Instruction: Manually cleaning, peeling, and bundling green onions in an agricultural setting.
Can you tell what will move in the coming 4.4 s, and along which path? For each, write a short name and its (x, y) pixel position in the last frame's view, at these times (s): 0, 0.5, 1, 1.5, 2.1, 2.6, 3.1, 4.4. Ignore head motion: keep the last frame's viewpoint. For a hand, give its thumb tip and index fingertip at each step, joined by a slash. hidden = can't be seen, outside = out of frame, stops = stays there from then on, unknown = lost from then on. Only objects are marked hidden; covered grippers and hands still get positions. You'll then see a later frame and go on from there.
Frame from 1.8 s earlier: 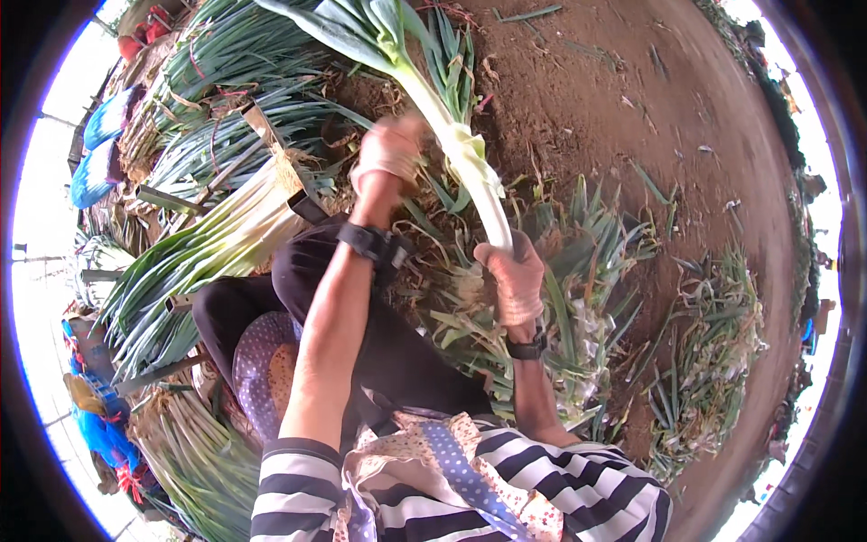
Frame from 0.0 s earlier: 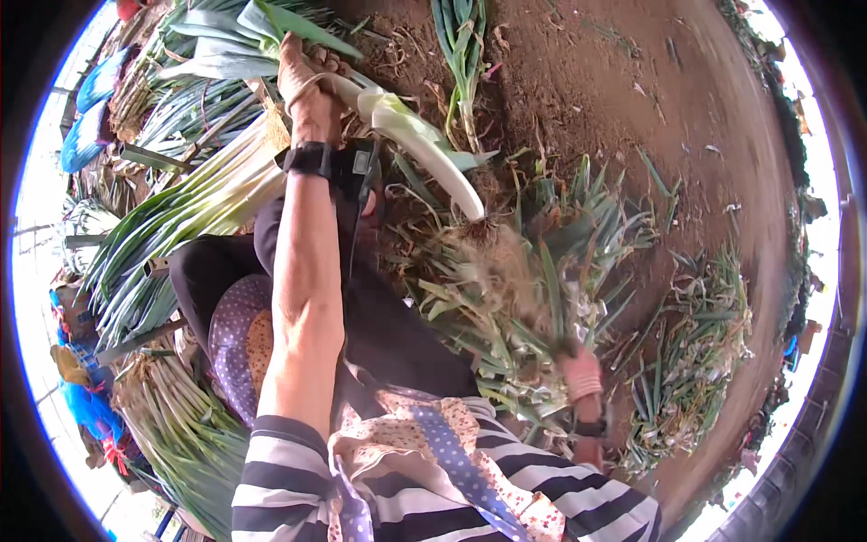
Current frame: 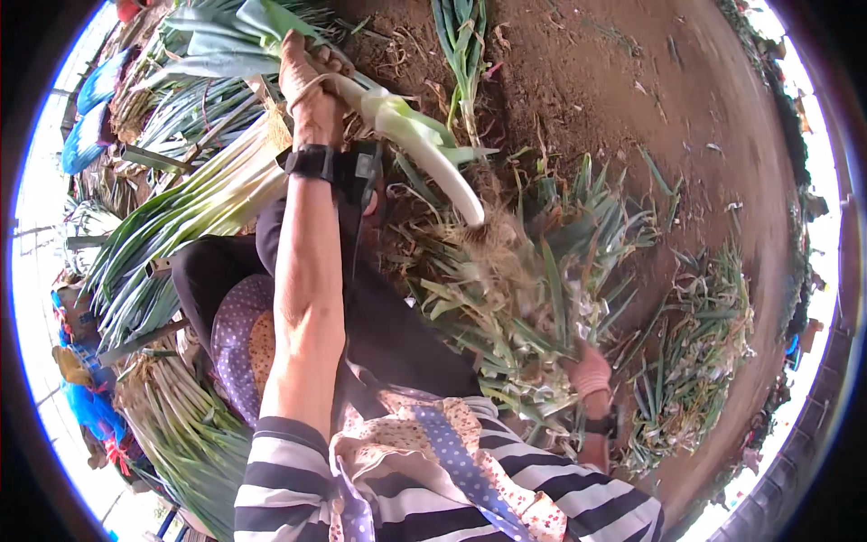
large green onion with thick white stalk: (363, 100) (411, 107) (372, 109) (361, 84) (368, 71) (377, 88) (386, 84) (377, 106)
left hand: (294, 29)/(307, 46) (380, 20)/(390, 42) (305, 20)/(319, 36) (281, 23)/(297, 38) (286, 15)/(323, 17) (320, 15)/(330, 34) (329, 12)/(343, 30) (309, 35)/(361, 58)
right hand: (559, 347)/(571, 329) (453, 163)/(449, 148) (535, 335)/(536, 330) (566, 292)/(594, 264) (508, 189)/(505, 176) (466, 103)/(506, 66) (480, 206)/(513, 179) (468, 121)/(489, 98)

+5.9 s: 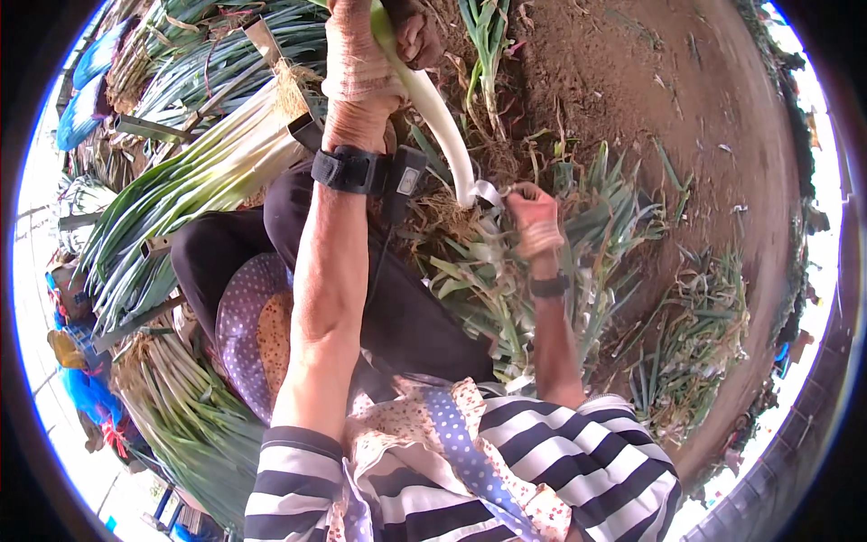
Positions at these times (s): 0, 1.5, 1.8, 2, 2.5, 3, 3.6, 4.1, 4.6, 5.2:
large green onion with thick white stalk: (413, 81) (400, 78) (386, 96) (385, 83) (400, 84) (407, 94) (399, 84) (392, 48) outside (391, 47)
left hand: outside outside/(365, 6) (326, 15)/(324, 31) (290, 38)/(307, 32) (309, 12)/(323, 17) (351, 0)/(329, 28) outside/(322, 20) outside/(340, 5) (547, 123)/(541, 115) outside
right hand: (505, 195)/(504, 188) (436, 147)/(457, 124) (503, 276)/(512, 265) (545, 343)/(565, 328) (485, 196)/(522, 165) (482, 176)/(487, 171) (523, 301)/(529, 296) (540, 189)/(585, 145) (507, 167)/(525, 150) (452, 130)/(481, 78)

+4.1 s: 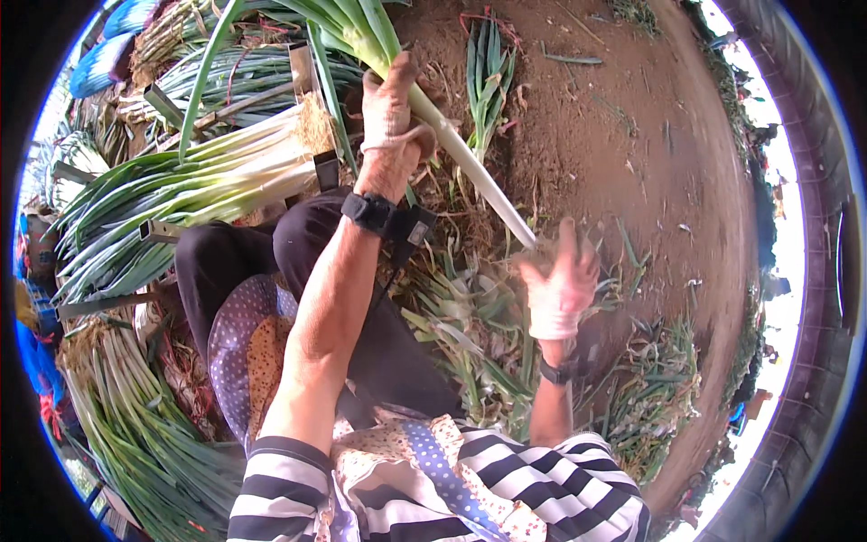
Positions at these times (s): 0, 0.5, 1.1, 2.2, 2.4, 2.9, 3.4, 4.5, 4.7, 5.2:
large green onion with thick white stalk: (431, 115) (462, 54) (435, 116) (413, 114) (410, 120) (416, 126) (420, 125) hidden hidden (156, 139)
left hand: (407, 55)/(397, 62) (542, 203)/(536, 196) (439, 55)/(434, 52) (371, 52)/(386, 69) (347, 59)/(394, 65) (336, 63)/(419, 81) (368, 48)/(429, 77) unknown
right hand: (523, 257)/(566, 224) (500, 235)/(515, 223) (461, 197)/(494, 158) (464, 181)/(507, 158) (468, 118)/(492, 101) (464, 132)/(469, 118) (475, 160)/(478, 145) (256, 53)/(248, 16) (134, 44)/(125, 27) (251, 113)/(243, 97)

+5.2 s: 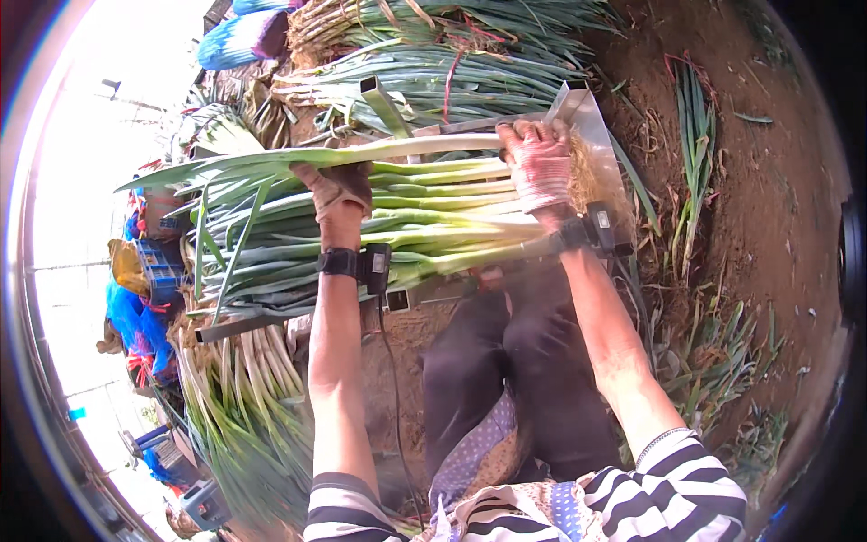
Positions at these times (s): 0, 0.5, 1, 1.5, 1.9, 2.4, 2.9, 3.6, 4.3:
large green onion with thick white stalk: (373, 149) (402, 145) (415, 157) (419, 161) (411, 161) (398, 166) (409, 167) (411, 163) hidden
left hand: (290, 162)/(336, 137) (412, 173)/(395, 157) (404, 189)/(404, 173) (400, 191)/(401, 174) (404, 170)/(400, 149) (385, 173)/(383, 161) (398, 186)/(387, 162) (397, 183)/(389, 157) (377, 170)/(373, 138)
right hand: (512, 149)/(504, 127) (524, 149)/(515, 134) (500, 160)/(497, 149) (482, 169)/(485, 154) (490, 173)/(491, 163) (487, 170)/(488, 160) (488, 178)/(488, 160) (536, 165)/(532, 135) (678, 376)/(681, 369)

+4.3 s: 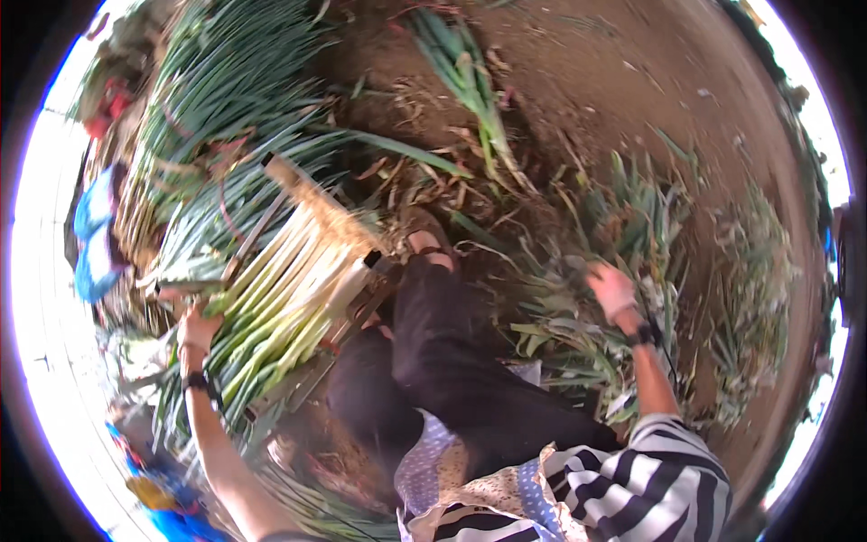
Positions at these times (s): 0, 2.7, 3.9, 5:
green onion with long blue-green leaves: (481, 108) (408, 152) (493, 101) (470, 147)
thin yellowish green onion: hidden (710, 141) hidden (541, 156)
left hand: (221, 318)/(205, 297) (423, 83)/(431, 81) (577, 190)/(568, 169) (495, 103)/(493, 108)
right hand: (587, 277)/(588, 266) (666, 145)/(660, 131) (541, 186)/(538, 170) (534, 156)/(518, 118)

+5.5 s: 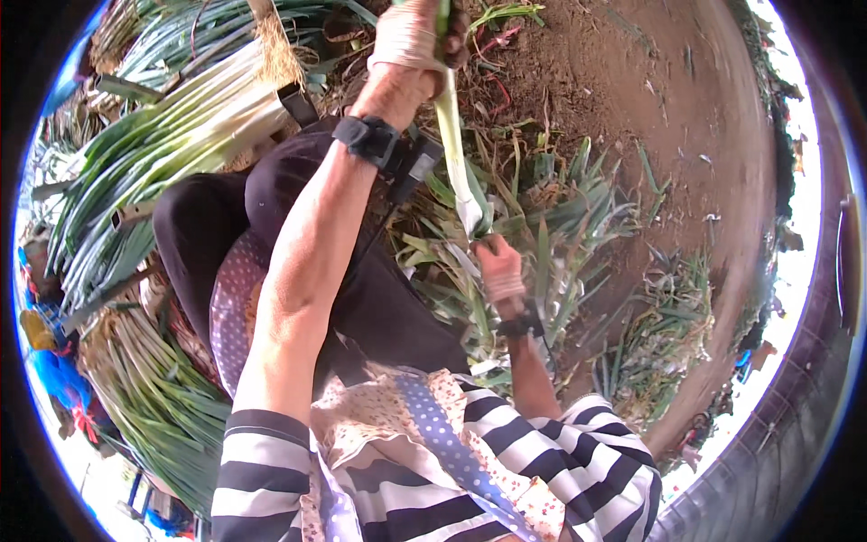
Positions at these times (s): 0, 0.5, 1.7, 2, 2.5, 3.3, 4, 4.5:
green onion with long blue-green leaves: (444, 88) (408, 87) (387, 42) (415, 18) (464, 24) (459, 61) (406, 55) (401, 56)
left hand: outside/(456, 2) outside outside outside (501, 8)/(500, 10) outside outside outside
right hand: (478, 244)/(476, 242) (504, 343)/(513, 334) (505, 239)/(512, 235) (589, 251)/(593, 240) (537, 64)/(530, 50) (487, 199)/(487, 189) (510, 216)/(542, 194) (494, 206)/(508, 213)

